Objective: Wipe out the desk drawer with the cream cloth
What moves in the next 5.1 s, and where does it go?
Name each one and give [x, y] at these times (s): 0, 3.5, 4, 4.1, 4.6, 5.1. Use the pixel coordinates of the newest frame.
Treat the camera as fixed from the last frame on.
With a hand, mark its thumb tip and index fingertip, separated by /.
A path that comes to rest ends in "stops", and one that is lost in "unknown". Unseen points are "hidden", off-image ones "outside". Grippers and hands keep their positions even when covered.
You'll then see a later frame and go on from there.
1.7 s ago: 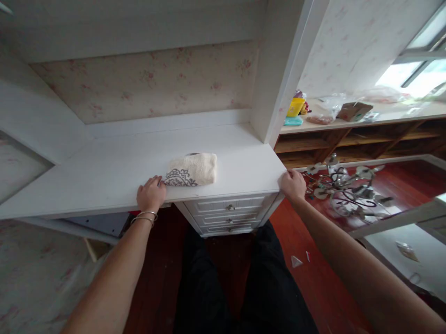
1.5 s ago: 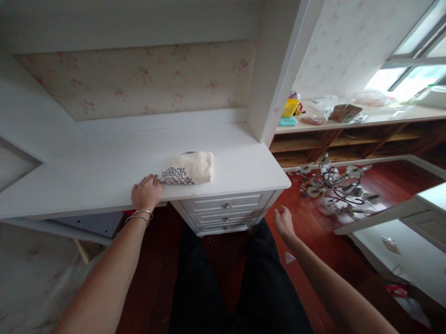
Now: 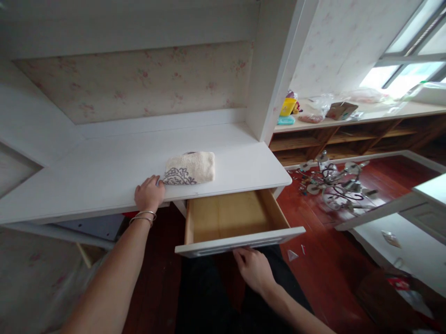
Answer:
cream cloth with dark pattern: [190, 169] [217, 220] [239, 217] [247, 215] [253, 220] [266, 263]
white-fronted wooden desk drawer: [233, 223] hidden hidden hidden [244, 259] [242, 259]
left hand: [161, 181]/[160, 176] [225, 226]/[222, 211] [251, 220]/[244, 206] [260, 219]/[251, 205] [269, 227]/[258, 212] [287, 278]/[272, 248]

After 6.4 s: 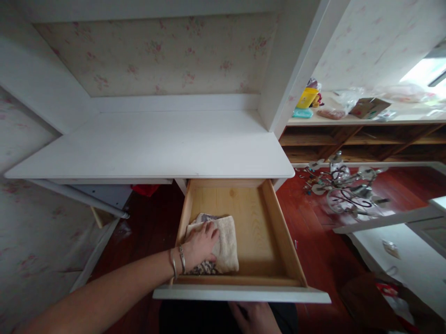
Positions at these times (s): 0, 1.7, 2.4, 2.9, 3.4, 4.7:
cream cloth with dark pattern: [213, 245] [248, 201] [251, 219] [253, 247] [242, 246] [213, 202]
left hand: [215, 260]/[218, 234] [256, 210]/[255, 194] [259, 235]/[261, 211] [262, 264]/[275, 246] [244, 267]/[259, 241] [212, 213]/[224, 195]

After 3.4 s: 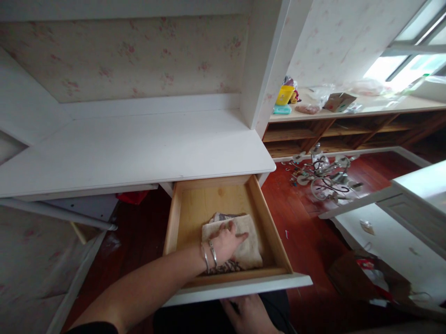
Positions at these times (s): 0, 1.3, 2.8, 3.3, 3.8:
cream cloth with dark pattern: [231, 243] [201, 202] hidden [243, 241] hidden
left hand: [234, 263]/[248, 236] [201, 214]/[212, 194] unknown

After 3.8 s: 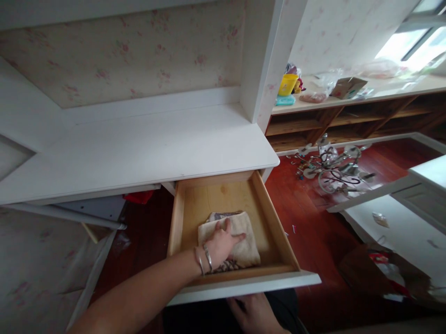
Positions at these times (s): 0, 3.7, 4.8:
cream cloth with dark pattern: hidden [208, 244] [204, 202]

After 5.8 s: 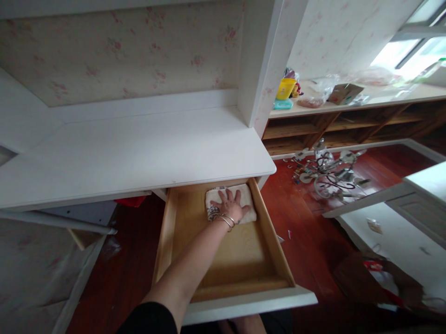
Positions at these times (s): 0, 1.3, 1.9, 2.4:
cream cloth with dark pattern: [230, 204] [238, 252] [207, 258] [197, 247]
left hand: [248, 205]/[237, 191] [264, 264]/[249, 232] [227, 270]/[216, 238] [211, 258]/[202, 228]

